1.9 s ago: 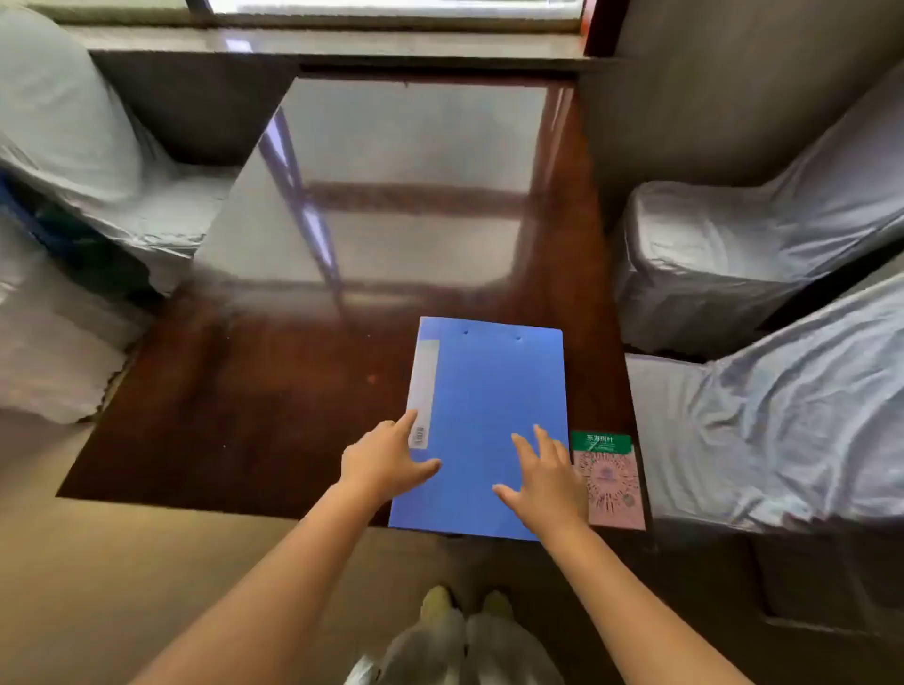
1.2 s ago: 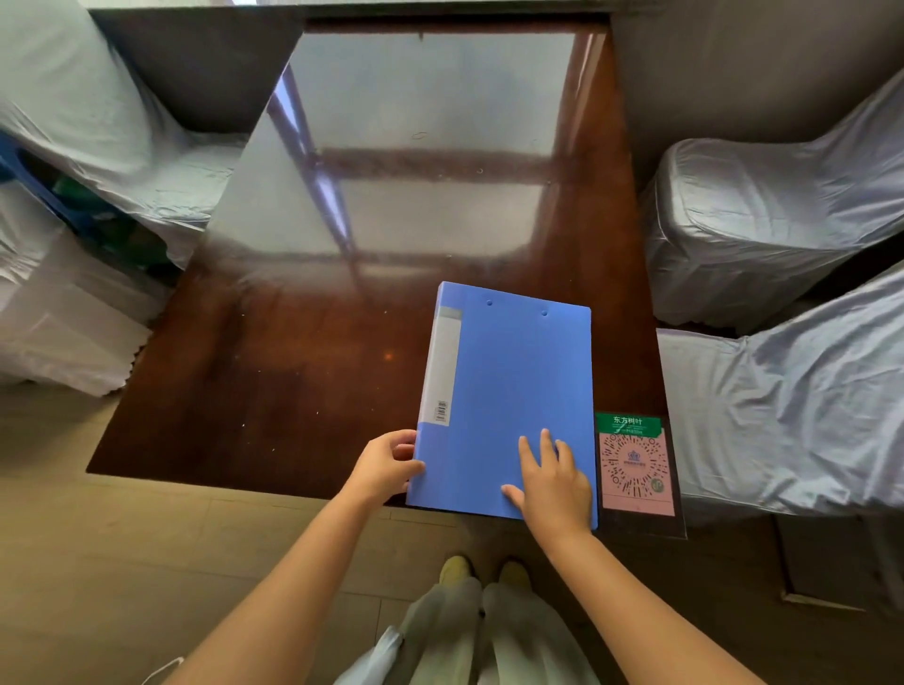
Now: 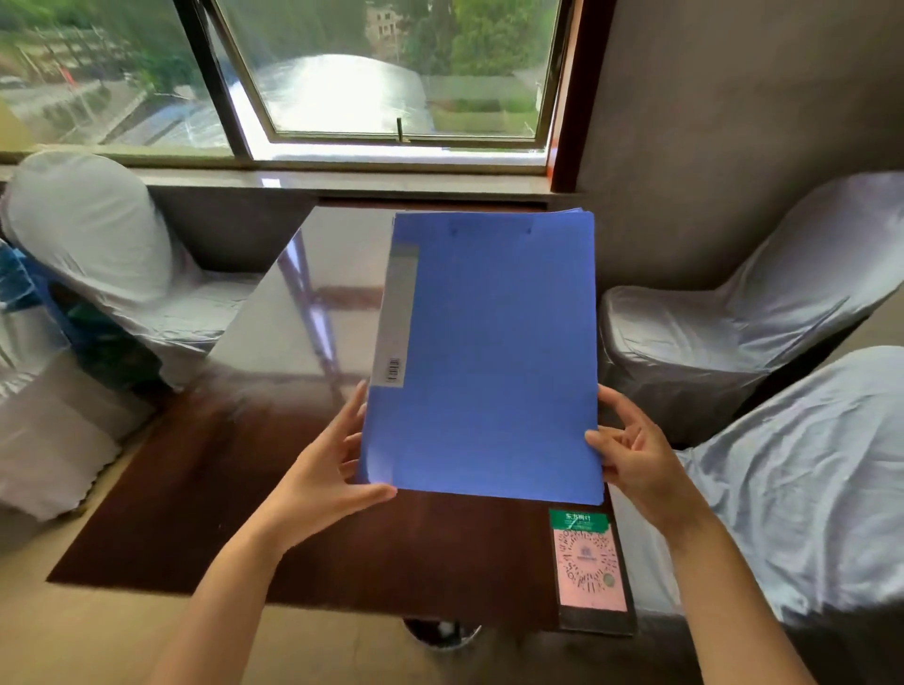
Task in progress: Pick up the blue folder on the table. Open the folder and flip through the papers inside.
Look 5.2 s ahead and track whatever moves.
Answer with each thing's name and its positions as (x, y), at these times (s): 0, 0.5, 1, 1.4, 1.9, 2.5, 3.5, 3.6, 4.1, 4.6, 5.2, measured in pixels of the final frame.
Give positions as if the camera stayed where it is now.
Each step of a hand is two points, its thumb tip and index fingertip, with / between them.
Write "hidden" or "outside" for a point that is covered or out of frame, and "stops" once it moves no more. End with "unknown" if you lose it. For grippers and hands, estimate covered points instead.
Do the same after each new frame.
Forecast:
blue plastic folder: (484, 353) (495, 382) (394, 321) (382, 331) (398, 322) (399, 331) (388, 329) (388, 328) (413, 339) (380, 330) (379, 326)
orange-bordered menu sheet: hidden hidden (452, 306) (508, 331) (530, 327) (508, 321) (408, 309) (386, 320) (365, 311) (330, 318) (324, 316)
orange-bordered menu sheet: hidden hidden hidden hidden hidden (585, 335) (562, 338) (563, 337) (571, 346) (528, 329) (520, 325)
left hand: (397, 491)/(369, 380) (366, 437)/(367, 387) (361, 412)/(375, 394) (356, 423)/(348, 447) (369, 448)/(370, 424) (373, 461)/(368, 426) (408, 463)/(401, 424) (408, 465)/(401, 427) (410, 472)/(405, 434) (377, 466)/(365, 427) (364, 462)/(354, 419)
right hand: (581, 430)/(578, 387) (600, 405)/(586, 368) (611, 434)/(620, 375) (601, 423)/(598, 378) (618, 420)/(625, 353) (574, 394)/(626, 333) (428, 301)/(455, 193) (440, 262)/(466, 167) (368, 354)/(321, 318) (581, 399)/(623, 310) (623, 416)/(616, 404)

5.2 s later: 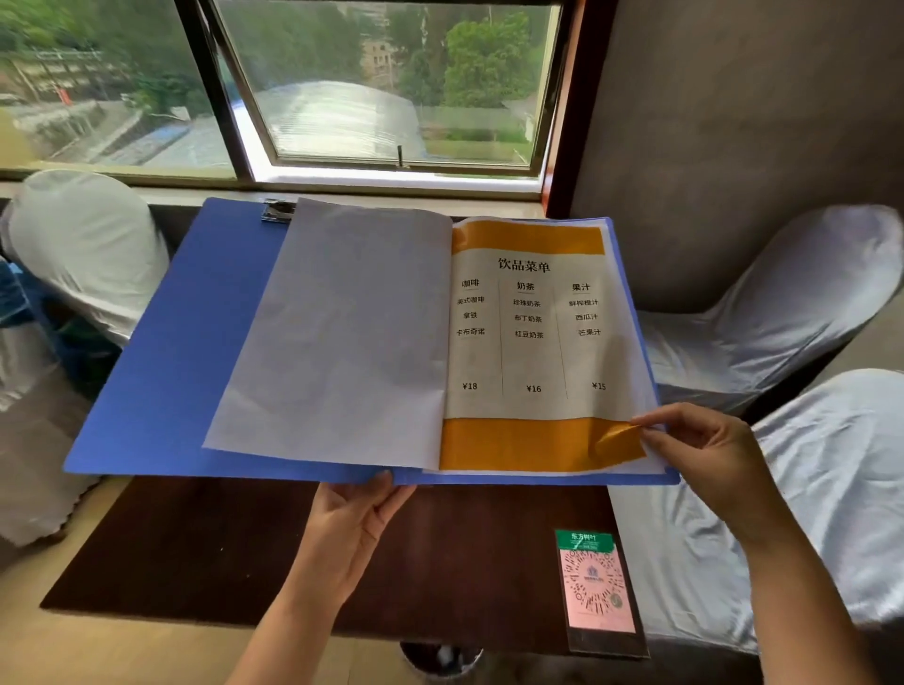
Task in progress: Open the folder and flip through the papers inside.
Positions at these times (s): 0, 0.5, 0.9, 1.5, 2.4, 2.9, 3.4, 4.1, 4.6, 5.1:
blue plastic folder: (398, 346) (402, 346) (405, 339) (424, 345) (400, 340) (417, 353) (403, 344) stops
orange-bordered menu sheet: (534, 346) (535, 336) (457, 301) (387, 332) (352, 330) (349, 347) hidden hidden hidden hidden
menu sheet with drink photos: hidden hidden (592, 341) (588, 357) (551, 336) (477, 299) (359, 331) (354, 337) (351, 335) (361, 296)
left hand: (384, 479)/(373, 437) (388, 476)/(370, 436) (408, 474)/(399, 434) (422, 483)/(407, 444) (394, 471)/(383, 435) (409, 474)/(400, 432) (401, 474)/(384, 428) (388, 477)/(370, 439) (384, 478)/(372, 436) (347, 440)/(371, 408)
right hand: (635, 434)/(629, 423) (644, 375)/(628, 340) (442, 396)/(465, 301) (510, 398)/(515, 340) (640, 401)/(644, 397) (474, 393)/(475, 326) (442, 397)/(426, 323) (603, 370)/(637, 315) (629, 412)/(637, 365) (622, 428)/(631, 381)

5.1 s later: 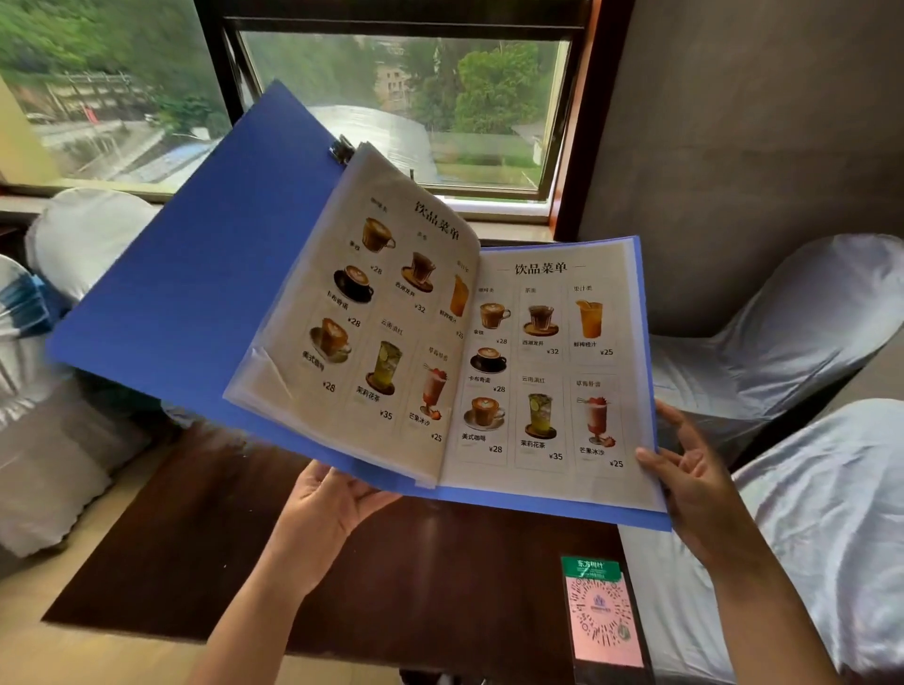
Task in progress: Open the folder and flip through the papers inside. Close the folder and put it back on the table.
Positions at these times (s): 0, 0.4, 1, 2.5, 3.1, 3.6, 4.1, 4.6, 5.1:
blue plastic folder: (410, 364) (443, 394) (510, 399) (480, 520) (478, 526) (479, 539) stops
menu sheet with drink photos: (374, 318) (404, 351) hidden hidden hidden hidden hidden hidden hidden
left hand: (356, 459)/(381, 428) (393, 460)/(416, 460) (380, 466)/(410, 455) (411, 605)/(398, 564) (432, 676)/(450, 617) (432, 681)/(449, 639) (435, 681)/(450, 642) (437, 684)/(454, 639) (400, 677)/(417, 630)
right hand: (630, 454)/(638, 406) (619, 458)/(617, 405) (626, 441)/(616, 400) (551, 575)/(564, 553) outside/(548, 630) outside/(552, 644) stops

